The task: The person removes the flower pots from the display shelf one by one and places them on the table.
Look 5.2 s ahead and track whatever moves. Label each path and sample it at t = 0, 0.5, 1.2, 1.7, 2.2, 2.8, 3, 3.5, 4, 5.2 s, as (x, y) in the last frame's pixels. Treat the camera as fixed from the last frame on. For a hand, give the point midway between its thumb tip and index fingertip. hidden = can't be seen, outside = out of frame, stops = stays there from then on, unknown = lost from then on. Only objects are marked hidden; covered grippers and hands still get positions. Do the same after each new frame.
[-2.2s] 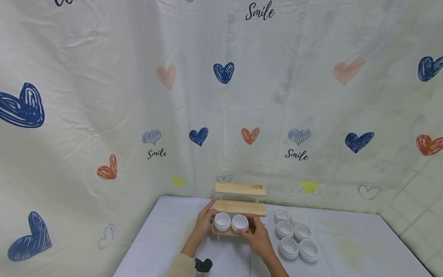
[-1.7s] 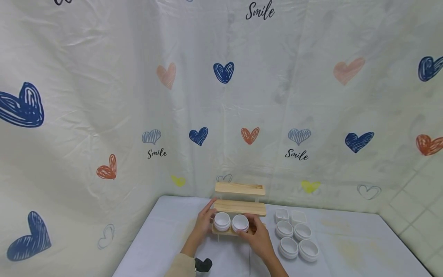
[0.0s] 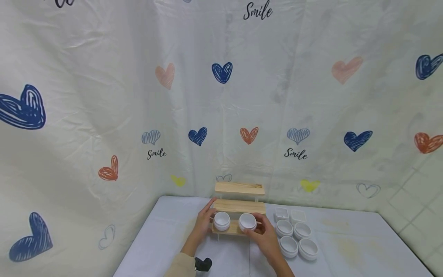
round white ceramic flower pot: (247, 222) (249, 224) (253, 226) (256, 228) (260, 231) (267, 235) (270, 235) (276, 238) (283, 243) (290, 250)
right hand: (254, 222) (255, 224) (259, 227) (262, 228) (266, 231) (273, 235) (276, 235) (283, 239) (289, 244) (296, 251)

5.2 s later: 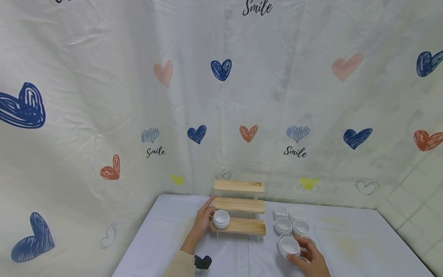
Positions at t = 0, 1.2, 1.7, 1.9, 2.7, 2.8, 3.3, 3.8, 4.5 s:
round white ceramic flower pot: (289, 247) (293, 257) (292, 260) stops
right hand: (295, 247) (300, 257) (299, 261) stops

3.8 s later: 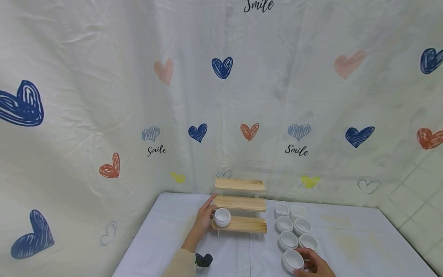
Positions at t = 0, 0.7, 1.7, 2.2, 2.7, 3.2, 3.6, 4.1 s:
right hand: (301, 261) (302, 261) (280, 231) (255, 226) (242, 221) (236, 218) (233, 217) (230, 217)

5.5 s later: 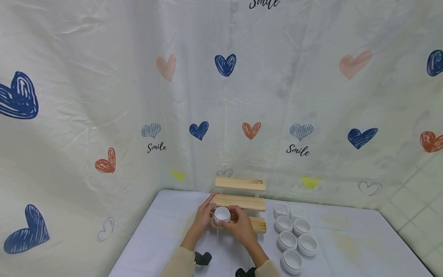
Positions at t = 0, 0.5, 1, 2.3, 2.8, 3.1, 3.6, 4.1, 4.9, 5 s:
round white ceramic flower pot: (222, 216) (223, 216) (225, 217) (231, 220) (234, 224) (238, 226) (246, 228) (257, 229) (272, 235) (273, 236)
right hand: (229, 216) (230, 217) (232, 217) (237, 219) (240, 223) (244, 225) (253, 228) (263, 230) (278, 235) (279, 236)

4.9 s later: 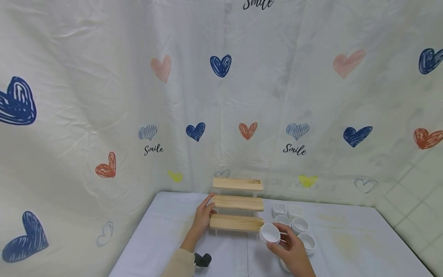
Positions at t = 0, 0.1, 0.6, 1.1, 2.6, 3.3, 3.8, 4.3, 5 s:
round white ceramic flower pot: (270, 234) (271, 235) (280, 237) (286, 239) (310, 245) (311, 250) (310, 253) (310, 255) (311, 259)
right hand: (276, 234) (277, 235) (286, 237) (293, 238) (316, 244) (318, 249) (317, 251) (317, 254) (318, 258)

